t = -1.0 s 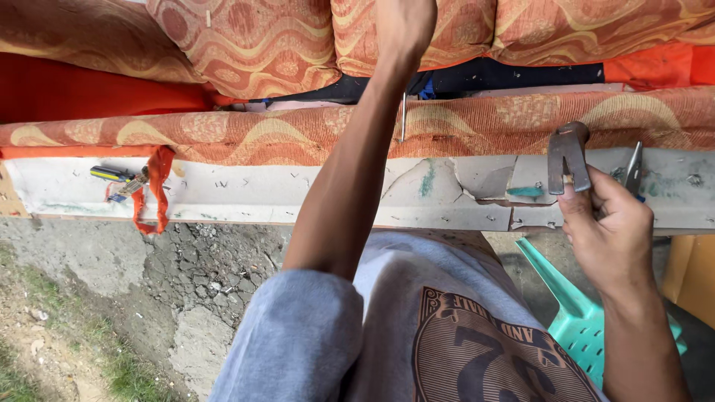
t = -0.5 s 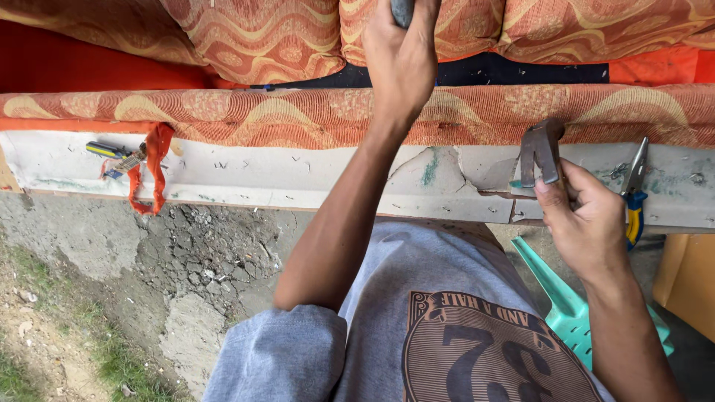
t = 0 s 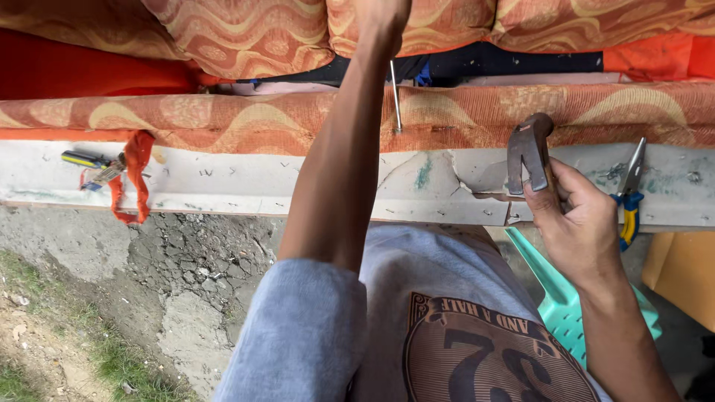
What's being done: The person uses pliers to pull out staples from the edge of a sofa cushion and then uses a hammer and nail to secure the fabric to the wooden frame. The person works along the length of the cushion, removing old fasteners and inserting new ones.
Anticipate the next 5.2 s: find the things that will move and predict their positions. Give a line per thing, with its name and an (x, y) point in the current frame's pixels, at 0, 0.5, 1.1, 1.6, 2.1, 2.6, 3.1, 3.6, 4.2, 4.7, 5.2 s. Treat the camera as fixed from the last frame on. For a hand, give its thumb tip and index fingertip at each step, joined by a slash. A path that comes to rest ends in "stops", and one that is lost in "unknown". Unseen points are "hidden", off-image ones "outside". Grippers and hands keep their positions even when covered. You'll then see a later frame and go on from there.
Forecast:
claw hammer: (533, 162) (571, 178) (588, 157) (639, 183) (627, 176) (638, 172) (620, 206) (616, 166) (630, 125) (645, 83) (607, 190)
long screwdriver with gray metal handle: (385, 44) (381, 53) (469, 60) (505, 115) (507, 126) (452, 43) (452, 23) (474, 43) (506, 58) (449, 37) (429, 44)
right hand: (528, 185)/(531, 164) (564, 200)/(559, 184) (591, 184)/(579, 158) (641, 214)/(666, 145) (615, 212)/(671, 152) (653, 205)/(654, 176) (617, 236)/(623, 211) (626, 206)/(638, 169) (623, 71)/(646, 51) (662, 123)/(655, 95) (609, 213)/(601, 201)

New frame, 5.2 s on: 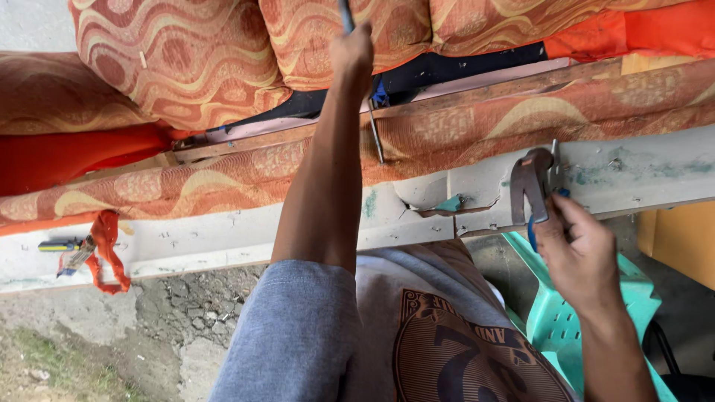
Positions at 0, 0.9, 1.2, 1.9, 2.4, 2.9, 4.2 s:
claw hammer: (535, 192) (511, 212) (516, 212) (519, 226) (501, 237) (479, 251) outside
long screwdriver with gray metal handle: (361, 76) (353, 177) (331, 171) (352, 165) (350, 171) (349, 139) (508, 110)
orange patterned upholstery fabric: (363, 152) (363, 152) (349, 154) (357, 152) (352, 150) (339, 147) (403, 163)
left hand: (368, 23)/(366, 41) (381, 192)/(375, 161) (366, 178)/(356, 163) (384, 180)/(378, 160) (375, 173)/(374, 163) (378, 151)/(369, 135) (554, 95)/(537, 105)
right hand: (539, 214)/(535, 202) (503, 231)/(499, 234) (507, 234)/(498, 233) (504, 246)/(497, 240) (485, 259)/(479, 251) (459, 271)/(456, 262) (694, 160)/(691, 165)

